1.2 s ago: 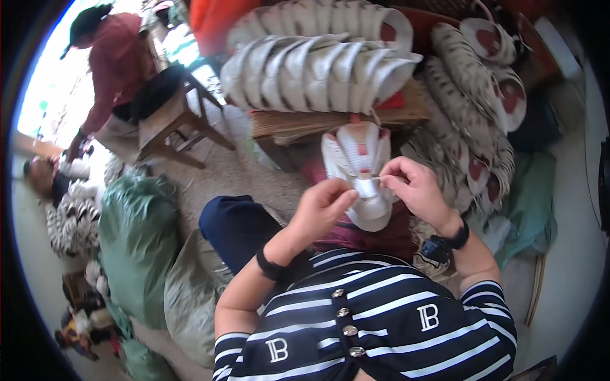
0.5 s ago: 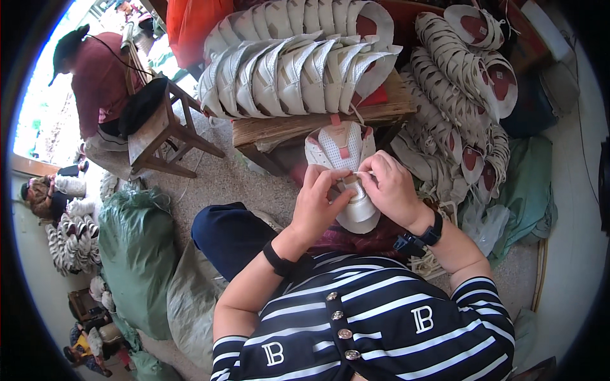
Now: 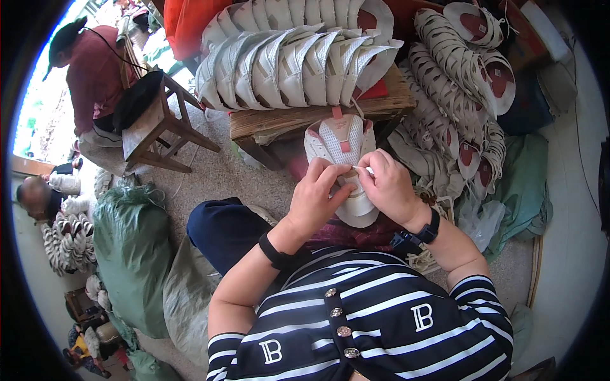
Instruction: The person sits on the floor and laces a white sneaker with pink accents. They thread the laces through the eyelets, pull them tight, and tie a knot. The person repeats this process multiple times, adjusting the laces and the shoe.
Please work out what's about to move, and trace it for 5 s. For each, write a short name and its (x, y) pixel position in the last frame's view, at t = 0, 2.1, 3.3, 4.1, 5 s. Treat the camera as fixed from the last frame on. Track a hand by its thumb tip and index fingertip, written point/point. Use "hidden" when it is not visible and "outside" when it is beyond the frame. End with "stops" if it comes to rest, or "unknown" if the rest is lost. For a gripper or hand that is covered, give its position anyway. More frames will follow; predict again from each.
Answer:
white shoelace: (355, 169) (355, 167) (321, 170) (339, 169) (348, 166)
left hand: (352, 188)/(348, 169) (355, 187)/(342, 166) (177, 203)/(176, 196) (135, 218)/(134, 216) (327, 170)/(329, 176)
right hand: (363, 170)/(367, 164) (363, 167)/(368, 160) (378, 170)/(376, 166) (496, 178)/(495, 169) (366, 163)/(368, 168)

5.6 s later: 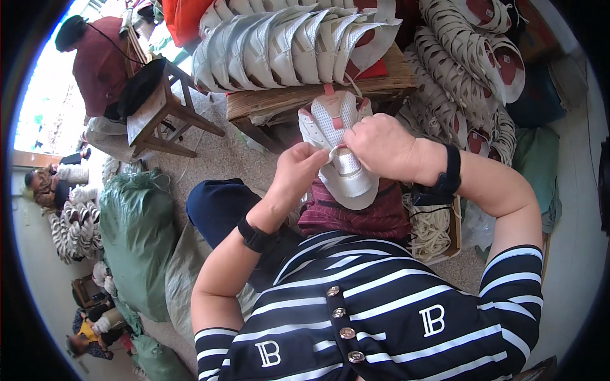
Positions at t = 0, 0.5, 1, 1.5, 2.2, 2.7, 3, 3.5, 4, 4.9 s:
white sneaker upper with pink accents: (343, 150) (343, 149) (343, 150) (344, 150) (343, 152) (341, 152) (341, 150) (343, 155) (327, 157) (327, 157)
white shoelace: (336, 150) (345, 147) (349, 148) (354, 146) (353, 144) (337, 147) (354, 142) (356, 132) (351, 143) (343, 123)
left hand: (326, 151)/(322, 161) (320, 154)/(326, 135) (325, 152)/(324, 141) (342, 125)/(339, 127) (355, 139)/(356, 134) (314, 124)/(312, 116) (345, 140)/(341, 135) (349, 138)/(347, 131) (345, 135)/(348, 132) (342, 118)/(334, 108)
right hand: (359, 152)/(359, 145) (362, 148)/(354, 129) (369, 149)/(359, 134) (366, 153)/(356, 132) (364, 147)/(367, 134) (352, 133)/(356, 128) (359, 125)/(358, 127) (362, 126)/(353, 119) (368, 133)/(366, 134) (351, 115)/(347, 114)

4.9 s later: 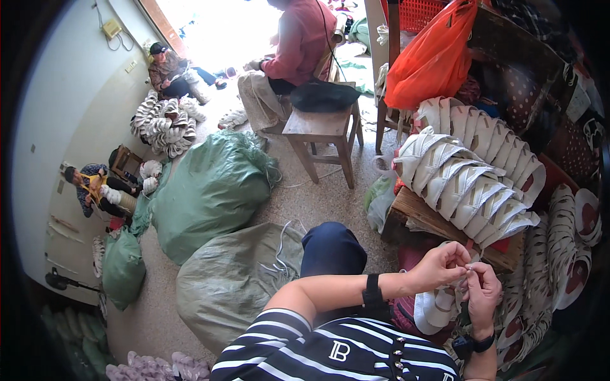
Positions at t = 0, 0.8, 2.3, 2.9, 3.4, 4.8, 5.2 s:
white sneaker upper with pink accents: (440, 291) (453, 290) stops
white shoelace: (462, 272) (526, 308) (452, 275) (442, 277) (448, 275) (464, 270) (445, 279)
left hand: (464, 269)/(465, 259) (450, 295)/(471, 267) (446, 220)/(445, 240) (424, 280)/(415, 283) (418, 233)/(413, 255) (384, 140)/(403, 146) (304, 151)/(305, 154)

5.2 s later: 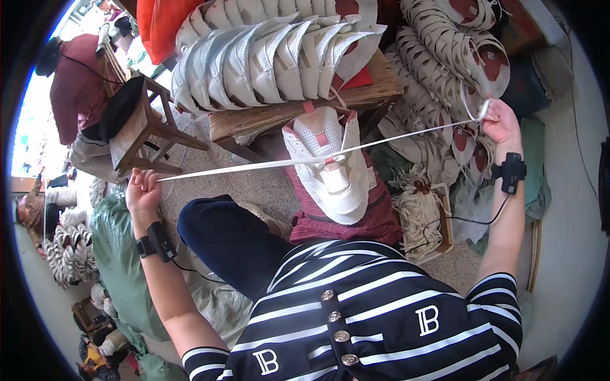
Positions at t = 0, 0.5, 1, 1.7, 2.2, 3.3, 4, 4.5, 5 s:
white sneaker upper with pink accents: (329, 163) (329, 163) (331, 163) (330, 166) (332, 163) (333, 174) (331, 162) stops
white shoelace: (326, 158) (324, 159) (330, 157) (327, 161) (329, 161) (319, 144) (324, 147) (347, 142) (343, 88)
left hand: (133, 169)/(133, 172) (168, 165)/(175, 159) (300, 158)/(312, 167) (306, 166)/(301, 173) (303, 164)/(304, 145) (333, 132)/(331, 132) (300, 172)/(294, 168) (304, 157)/(296, 155) (316, 95)/(344, 95)
right hand: (488, 98)/(483, 90) (432, 129)/(428, 120) (354, 151)/(356, 155) (353, 161)/(353, 154) (362, 149)/(351, 138) (334, 149)/(339, 153) (329, 65)/(316, 84) unknown

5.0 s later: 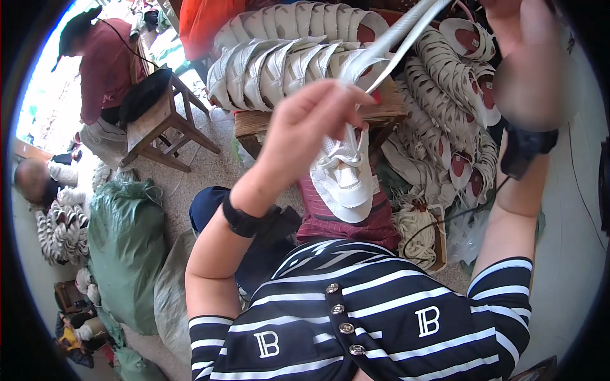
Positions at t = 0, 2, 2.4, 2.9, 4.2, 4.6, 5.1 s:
white shoelace: (362, 95) (338, 147) (335, 155) (340, 160) (338, 159) (338, 160) (333, 159)
left hand: (343, 97)/(362, 101) (113, 117)/(126, 102) (219, 134)/(230, 130) (304, 152)/(316, 162) (311, 159)/(312, 147) (317, 155)/(312, 152) (307, 131)/(313, 138)

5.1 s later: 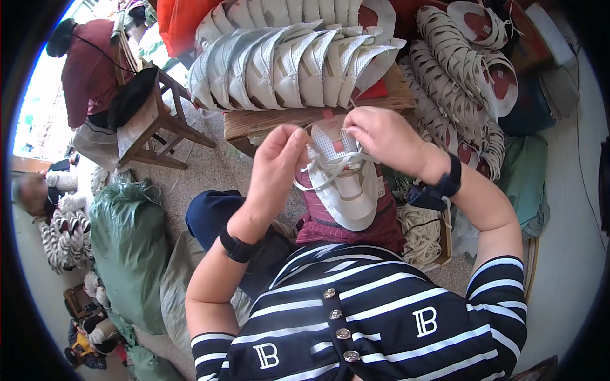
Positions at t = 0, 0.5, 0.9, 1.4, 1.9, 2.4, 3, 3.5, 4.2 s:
white sneaker upper with pink accents: (343, 171) (343, 172) (342, 172) (341, 174) (339, 176) (343, 177) (351, 157) (349, 171) (346, 171)
white shoelace: (335, 164) (336, 165) (337, 163) (333, 168) (330, 168) (324, 179) (364, 165) (342, 163) (340, 165)
left hand: (305, 134)/(312, 140) (314, 151)/(319, 155) (311, 150)/(315, 149) (304, 152)/(312, 150) (290, 157)/(298, 146) (307, 162)/(308, 157) (336, 151)/(333, 146) (330, 151)/(328, 145) (322, 158)/(326, 148)
right hand: (350, 132)/(351, 129) (351, 145)/(352, 141) (348, 135)/(346, 128) (341, 142)/(333, 129) (324, 131)/(315, 117) (266, 144)/(265, 137) (276, 246)/(276, 238) (354, 152)/(360, 144) (357, 160)/(359, 156)

